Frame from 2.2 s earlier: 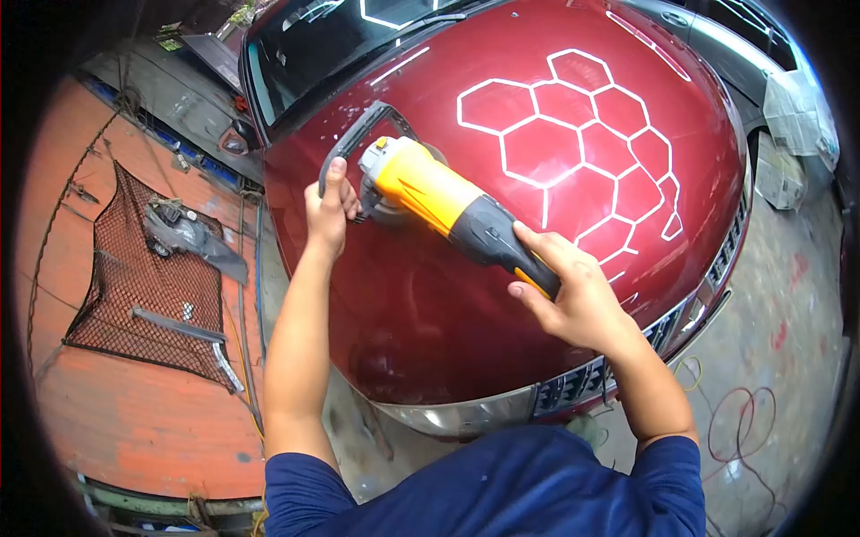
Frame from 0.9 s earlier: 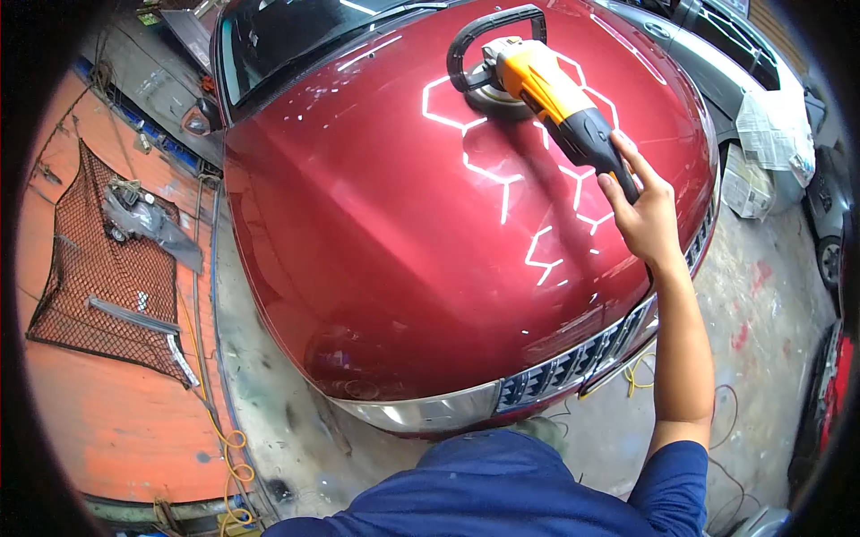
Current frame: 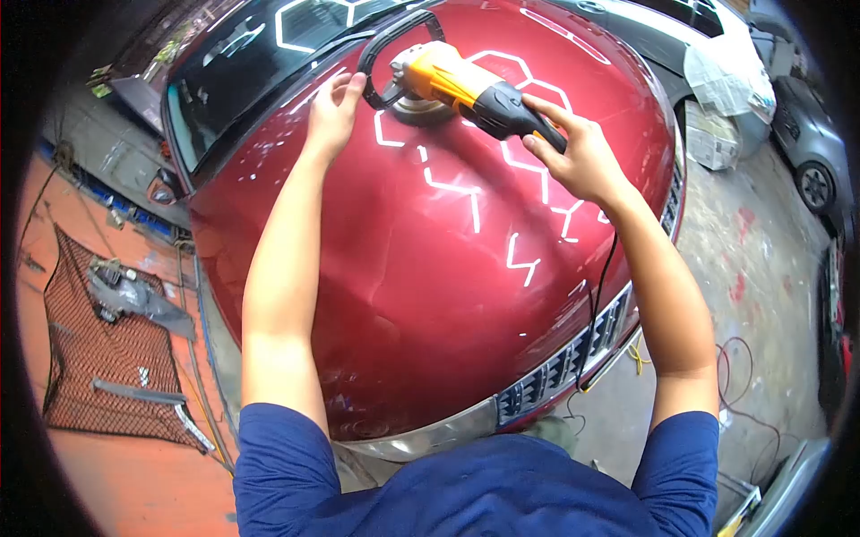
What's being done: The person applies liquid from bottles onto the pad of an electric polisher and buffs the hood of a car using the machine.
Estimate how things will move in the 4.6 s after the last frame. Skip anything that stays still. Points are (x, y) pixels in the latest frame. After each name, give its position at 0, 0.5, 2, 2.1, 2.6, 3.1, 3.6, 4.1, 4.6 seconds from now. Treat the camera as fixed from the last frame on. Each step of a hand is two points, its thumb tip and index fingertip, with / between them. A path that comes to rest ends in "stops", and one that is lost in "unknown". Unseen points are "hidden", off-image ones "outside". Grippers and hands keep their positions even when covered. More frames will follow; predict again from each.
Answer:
yellow and black electric polisher: (453, 81) (577, 152) (610, 370) (602, 384) (555, 421) (672, 322) (631, 379) (567, 431) (531, 456)
left hand: (360, 75)/(351, 79) (499, 92)/(487, 135) (596, 398)/(561, 381) (580, 419)/(546, 398) (508, 480)/(483, 449) (679, 306)/(651, 302) (645, 396)/(622, 381) (559, 470)/(536, 456) (506, 511)/(482, 490)
right hand: (530, 140)/(527, 97) (651, 255)/(657, 210) (611, 444)/(638, 411) (603, 451)/(631, 420) (580, 477)/(602, 443) (655, 400)/(682, 367) (600, 444)/(631, 412) (548, 482)/(582, 447) (542, 496)/(568, 457)

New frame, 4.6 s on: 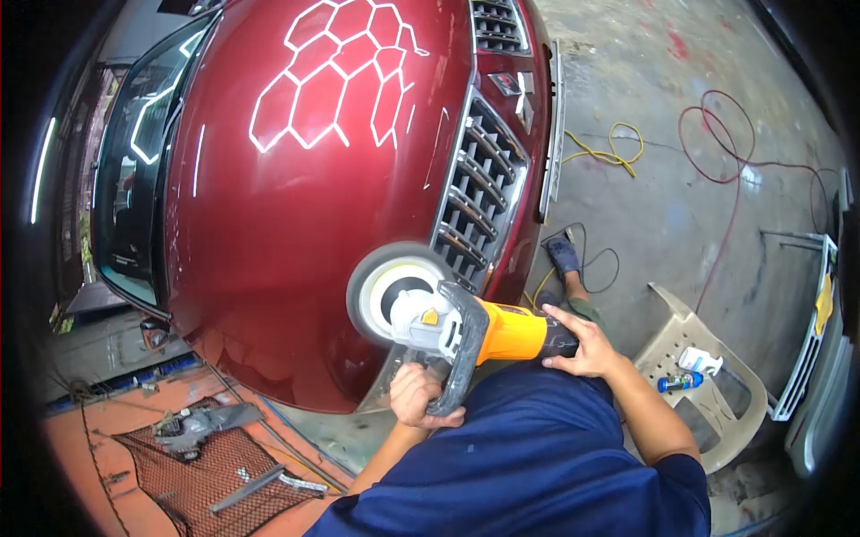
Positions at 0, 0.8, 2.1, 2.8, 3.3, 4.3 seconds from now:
yellow and black electric polisher: (484, 329) (522, 165) (504, 151) (488, 291) (462, 344) (486, 255)
left hand: (473, 407)/(437, 393) (504, 149)/(462, 161) (505, 107)/(458, 118) (474, 365)/(429, 365) (453, 421)/(415, 414) (464, 331)/(415, 325)
right hand: (547, 365)/(546, 305) (555, 257)/(574, 199) (548, 220)/(560, 185) (530, 351)/(547, 307) (512, 382)/(525, 329) (536, 320)/(556, 265)

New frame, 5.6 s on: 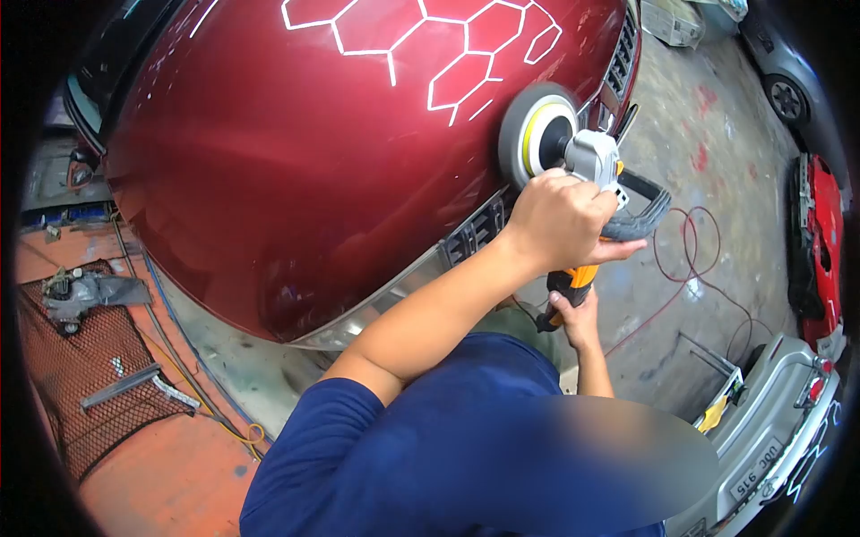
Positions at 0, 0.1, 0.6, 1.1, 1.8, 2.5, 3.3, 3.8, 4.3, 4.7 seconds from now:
yellow and black electric polisher: (591, 201) (573, 219) (487, 297) (473, 310) (628, 146) (632, 174) (576, 250) (538, 276) (492, 303) (455, 297)
left hand: (634, 247)/(592, 216) (611, 277)/(567, 245) (486, 370)/(435, 360) (454, 383)/(400, 364) (643, 124)/(595, 112) (674, 169)/(631, 142) (602, 266)/(552, 250) (547, 318)/(495, 305) (486, 369)/(434, 354) (380, 357)/(349, 323)
right hand: (550, 292)/(567, 277) (534, 310)/(550, 289) (481, 362)/(507, 319) (493, 380)/(525, 323) (611, 242)/(644, 208) (602, 251)/(615, 231) (541, 317)/(569, 281) (514, 340)/(547, 299) (494, 362)/(528, 315) (495, 381)/(537, 308)

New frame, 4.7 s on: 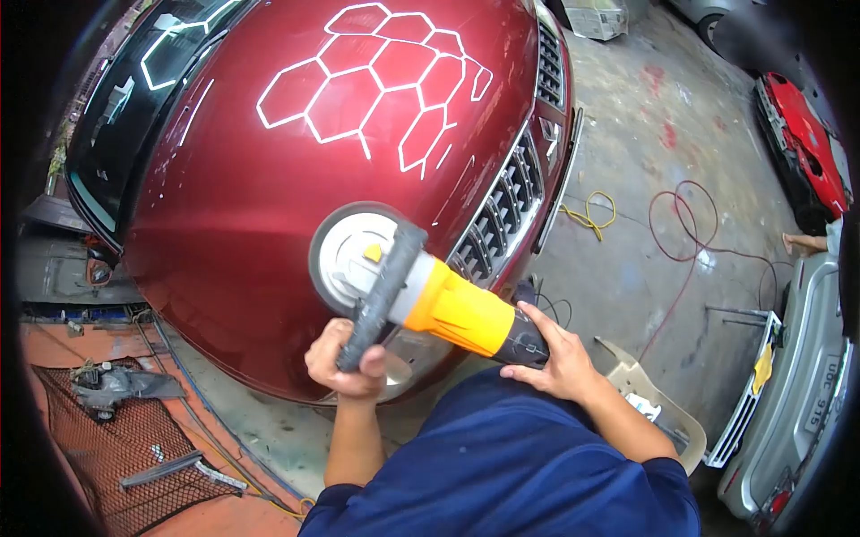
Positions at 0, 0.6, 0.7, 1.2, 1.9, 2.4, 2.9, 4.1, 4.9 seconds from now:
yellow and black electric polisher: (441, 302) (474, 71) (476, 58) (444, 112) (349, 230) (371, 138) (427, 28) (313, 169) (342, 63)
left hand: (380, 347)/(358, 338) (394, 35)/(377, 81) (409, 16)/(390, 60) (354, 85)/(346, 137) (230, 267)/(262, 300) (254, 145)/(269, 190) outside/(337, 27) (197, 195)/(226, 227) (247, 49)/(246, 94)
right hand: (504, 377)/(522, 302) (529, 157)/(555, 110) (533, 136)/(558, 98) (513, 203)/(536, 145) (470, 306)/(477, 227) (505, 230)/(508, 193) (522, 93)/(524, 95) (441, 233)/(444, 202) (444, 125)/(454, 110)

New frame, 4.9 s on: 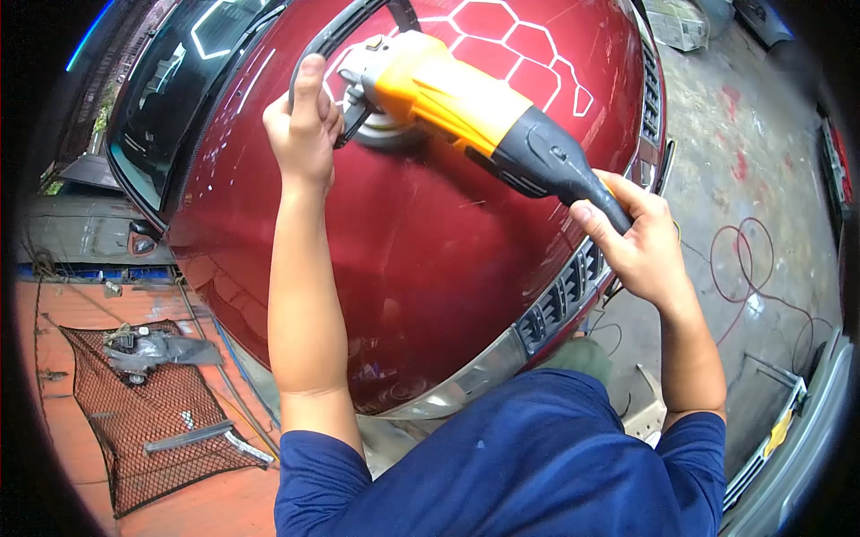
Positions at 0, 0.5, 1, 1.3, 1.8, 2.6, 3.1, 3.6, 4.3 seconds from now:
yellow and black electric polisher: (450, 97) (474, 46) (518, 65) (597, 100) (654, 193) (578, 342) (667, 197) (542, 68) (356, 45)
left hand: (308, 57)/(311, 116) outside/(351, 50) (393, 6)/(386, 64) (504, 19)/(479, 77) (643, 154)/(620, 146) (566, 409)/(519, 395) (677, 178)/(634, 187) outside/(456, 35) (277, 21)/(299, 49)
right hand: (573, 210)/(581, 180) (591, 143)/(595, 139) (628, 179)/(628, 171) (672, 225)/(669, 214) (686, 300)/(685, 288) (612, 404)/(622, 376) (682, 298)/(682, 293) (661, 201)/(648, 168) (475, 97)/(475, 75)

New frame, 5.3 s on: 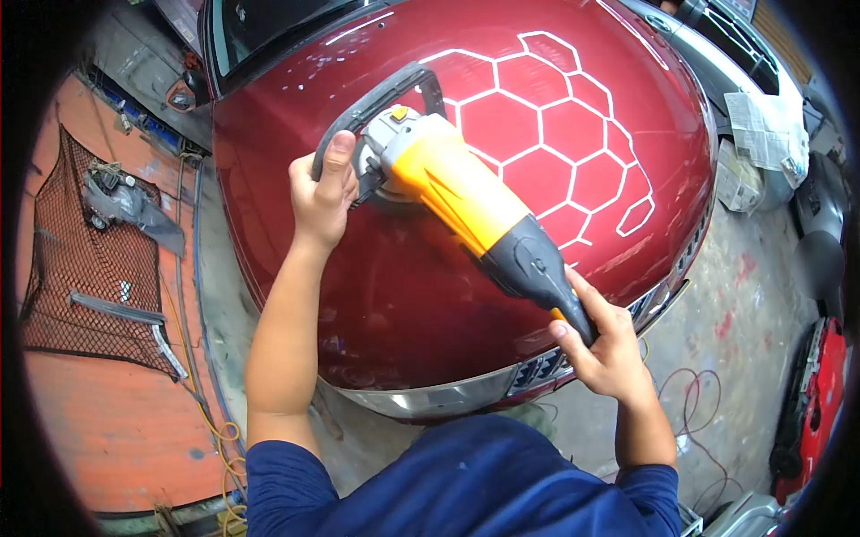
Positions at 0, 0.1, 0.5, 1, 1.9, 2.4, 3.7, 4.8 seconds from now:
yellow and black electric polisher: (450, 185) (478, 179) (554, 107) (531, 34) (343, 119) (448, 194) (481, 216) (316, 104)
left hand: (338, 130)/(332, 188) (365, 126)/(355, 182) (492, 31)/(469, 67) (554, 47)/(581, 72) (331, 100)/(363, 95) (450, 191)/(457, 183) (480, 225)/(487, 212) (307, 92)/(336, 79)
right hand: (555, 326)/(566, 267) (572, 321)/(584, 263) (622, 228)/(629, 191) (586, 105)/(587, 98) (426, 198)/(437, 157) (573, 324)/(582, 272) (580, 352)/(594, 304) (395, 163)/(411, 123)

